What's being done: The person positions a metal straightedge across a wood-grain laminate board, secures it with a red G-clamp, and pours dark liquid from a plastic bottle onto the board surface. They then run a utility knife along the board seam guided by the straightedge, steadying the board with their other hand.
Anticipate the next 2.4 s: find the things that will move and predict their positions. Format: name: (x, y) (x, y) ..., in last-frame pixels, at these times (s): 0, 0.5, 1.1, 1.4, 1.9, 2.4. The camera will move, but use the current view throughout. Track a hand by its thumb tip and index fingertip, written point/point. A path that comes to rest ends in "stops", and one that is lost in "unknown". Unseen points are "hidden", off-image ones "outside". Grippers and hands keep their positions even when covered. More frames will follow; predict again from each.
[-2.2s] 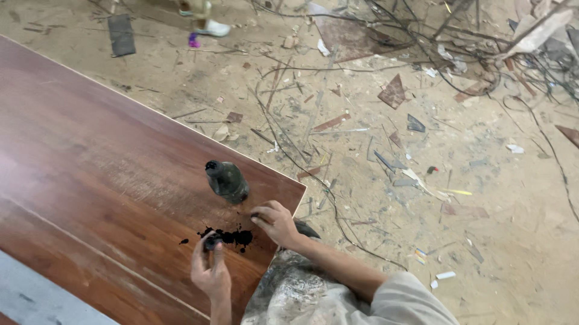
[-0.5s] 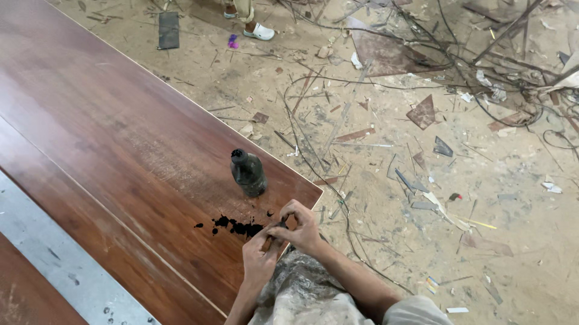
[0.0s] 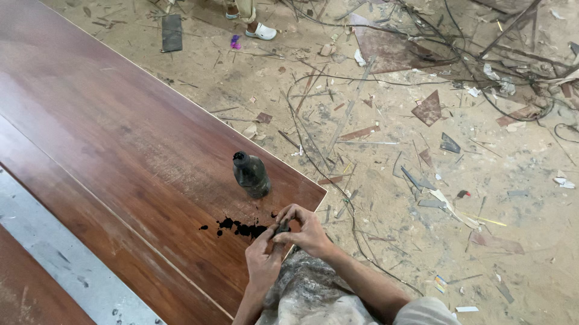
right hand: (275, 238)/(281, 220) (277, 237)/(287, 220) (287, 236)/(282, 217) (282, 230)/(285, 222) (284, 229)/(281, 222) (288, 223)/(284, 218)

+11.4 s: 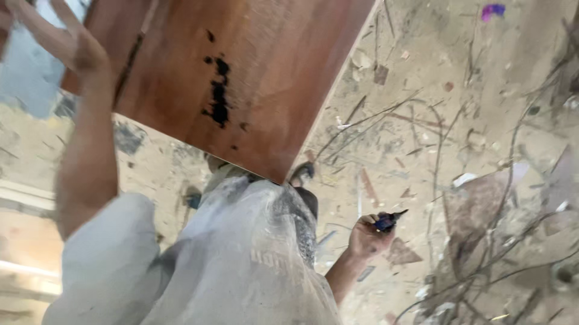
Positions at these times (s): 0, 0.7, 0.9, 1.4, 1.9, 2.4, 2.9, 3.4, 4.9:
small dark applicator bottle with pointed tip: (386, 221) (432, 65) (357, 6) outside outside outside outside outside outside
left hand: outside (208, 147)/(195, 150) (211, 152)/(194, 162) (227, 150)/(225, 180) (223, 142)/(220, 175) (224, 143)/(221, 175) (224, 142)/(221, 174) (224, 139)/(220, 172) (230, 151)/(225, 182)
right hand: (395, 227)/(392, 218) (444, 67)/(426, 60) (363, 3)/outside outside (117, 6)/outside outside outside outside outside

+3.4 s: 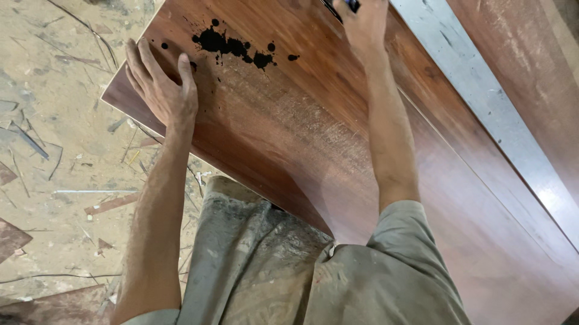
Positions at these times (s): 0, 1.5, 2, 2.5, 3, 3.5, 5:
small dark applicator bottle with pointed tip: (349, 4) (418, 105) (437, 121) (467, 161) (438, 127) (425, 106) hidden
left hand: (183, 58)/(138, 39) (168, 61)/(124, 41) (162, 63)/(120, 44) (268, 135)/(229, 120) (323, 135)/(299, 116) (325, 136)/(301, 118) (328, 138)/(307, 121)
right hand: outside (411, 105)/(419, 96) (430, 121)/(438, 112) (462, 160)/(469, 154) (433, 127)/(441, 121) (419, 107)/(426, 99) unknown

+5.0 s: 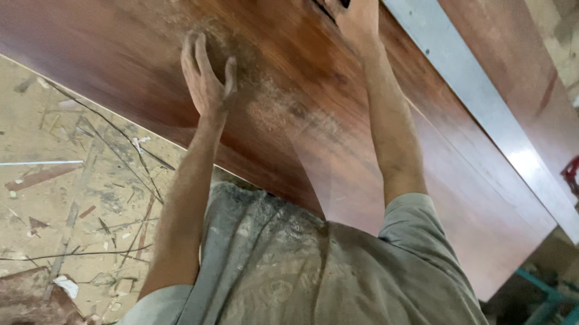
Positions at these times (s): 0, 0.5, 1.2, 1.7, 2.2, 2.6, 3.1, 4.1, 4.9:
small dark applicator bottle with pointed tip: hidden hidden (411, 88) (440, 133) (457, 159) (442, 141) (413, 100) (418, 112) (479, 179)
left hand: (232, 58)/(200, 35) (236, 59)/(203, 34) (222, 53)/(181, 24) (266, 68)/(234, 44) (265, 64)/(231, 35) (267, 62)/(233, 33) (275, 63)/(243, 37) (275, 62)/(250, 39) (377, 137)/(367, 120)

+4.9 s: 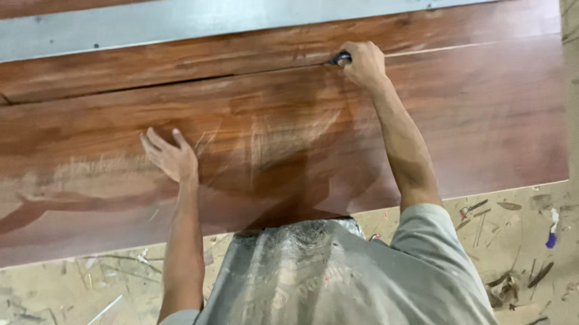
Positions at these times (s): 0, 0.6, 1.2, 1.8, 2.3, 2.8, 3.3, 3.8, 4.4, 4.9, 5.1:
small dark applicator bottle with pointed tip: (342, 58) (387, 55) (302, 58) (241, 62) (285, 57) (370, 50) (403, 52) (395, 52) (489, 40) (538, 37) (521, 43)
left hand: (176, 128)/(147, 125) (175, 133)/(147, 132) (179, 131)/(151, 129) (184, 126)/(155, 125) (185, 128)/(157, 127) (181, 132)/(155, 130) (183, 132)/(155, 133) (204, 149)/(174, 148) (309, 117)/(284, 113) (305, 122)/(280, 118) (306, 122)/(281, 118)
right hand: (341, 60)/(337, 54) (379, 57)/(380, 46) (305, 59)/(301, 51) (242, 65)/(240, 58) (287, 60)/(283, 54) (370, 54)/(368, 45) (396, 53)/(398, 44) (401, 57)/(398, 42) (488, 42)/(487, 31) (536, 37)/(537, 26) (518, 45)/(521, 33)

